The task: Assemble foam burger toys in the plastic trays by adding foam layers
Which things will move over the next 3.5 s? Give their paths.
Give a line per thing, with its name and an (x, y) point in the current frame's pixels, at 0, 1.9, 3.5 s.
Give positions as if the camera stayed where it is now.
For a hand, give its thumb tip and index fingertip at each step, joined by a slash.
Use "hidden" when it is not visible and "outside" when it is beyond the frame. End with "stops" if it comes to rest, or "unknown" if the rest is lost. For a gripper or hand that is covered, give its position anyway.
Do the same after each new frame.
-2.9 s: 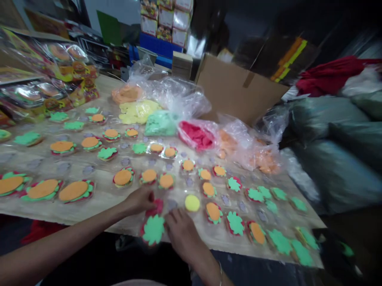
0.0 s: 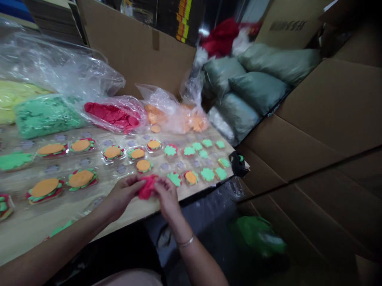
stack of red foam slices: (147, 187) (164, 184) (165, 181)
left hand: (151, 183)/(148, 186) (170, 176)/(168, 175) (174, 180)/(171, 174)
right hand: (154, 184)/(156, 183) (210, 174)/(209, 172) (211, 171)/(209, 166)

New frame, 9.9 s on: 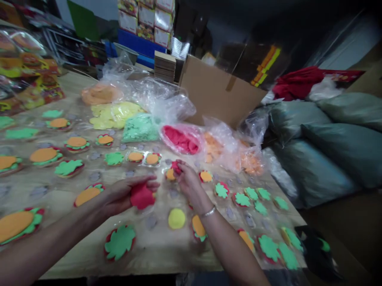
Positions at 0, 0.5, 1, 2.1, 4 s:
stack of red foam slices: (142, 196) (149, 187) (156, 187) (157, 187) (165, 175)
left hand: (149, 179)/(154, 177) (150, 185)/(149, 174) (158, 187)/(159, 186) (165, 177)/(163, 180) (171, 169)/(170, 168)
right hand: (175, 164)/(177, 162) (156, 184)/(158, 185) (161, 182)/(156, 176) (163, 180)/(164, 179) (183, 157)/(181, 157)

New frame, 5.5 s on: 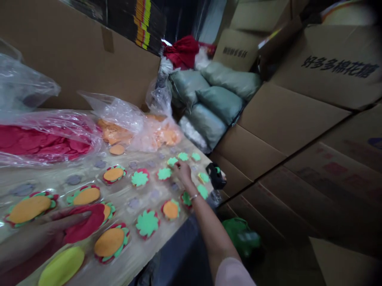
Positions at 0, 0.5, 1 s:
green foam lettuce piece: (173, 162) (172, 163) (101, 214)
right hand: (175, 166)/(172, 167) (177, 166)/(176, 165) (104, 210)/(107, 196)

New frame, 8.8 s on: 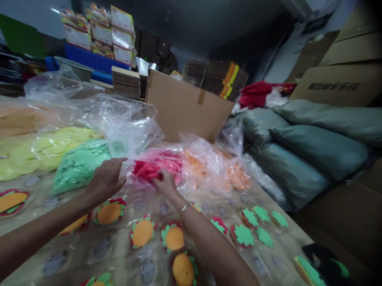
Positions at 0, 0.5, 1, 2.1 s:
stack of red foam slices: (154, 174) (150, 173) (139, 175) (190, 235)
left hand: (125, 178)/(129, 166) (146, 175)/(148, 169) (140, 171)/(138, 167) (198, 254)/(189, 231)
right hand: (152, 179)/(154, 176) (147, 177)/(152, 175) (138, 185)/(142, 181) (189, 242)/(200, 223)

